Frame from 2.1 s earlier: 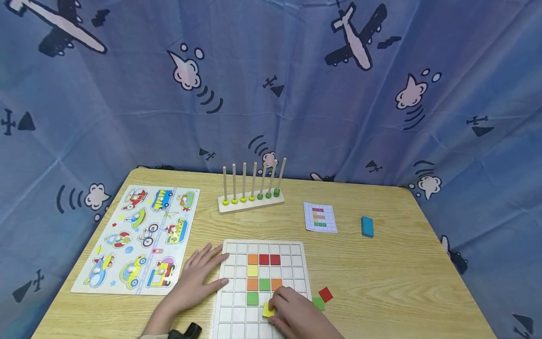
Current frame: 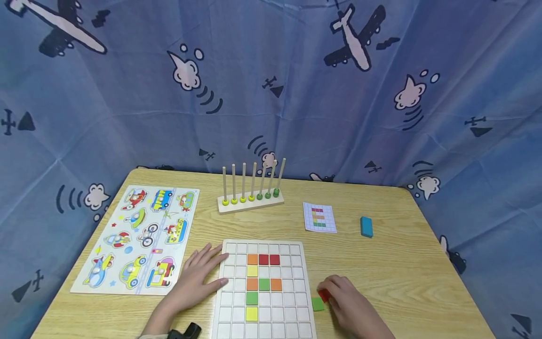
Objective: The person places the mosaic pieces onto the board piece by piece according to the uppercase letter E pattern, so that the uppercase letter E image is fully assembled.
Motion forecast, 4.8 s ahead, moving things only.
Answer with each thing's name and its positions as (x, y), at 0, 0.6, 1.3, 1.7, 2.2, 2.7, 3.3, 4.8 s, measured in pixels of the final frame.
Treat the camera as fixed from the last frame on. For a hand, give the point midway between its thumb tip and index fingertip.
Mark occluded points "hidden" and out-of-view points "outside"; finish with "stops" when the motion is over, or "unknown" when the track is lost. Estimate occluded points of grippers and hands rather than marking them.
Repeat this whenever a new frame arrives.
red square mosaic tile: (324, 295) (325, 290) (295, 297) (269, 313) stops
right hand: (330, 293) (333, 291) (304, 300) (279, 315) (274, 317) (273, 317) (306, 297) unknown

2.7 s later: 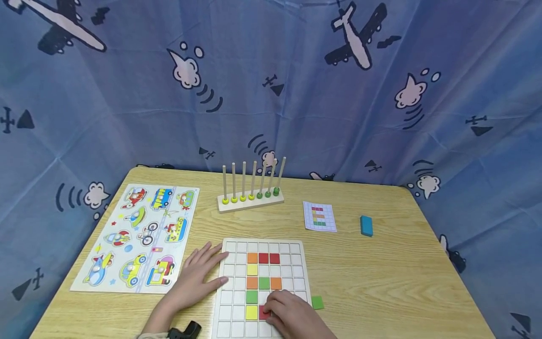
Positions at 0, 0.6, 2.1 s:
right hand: (272, 316) (305, 296) unknown

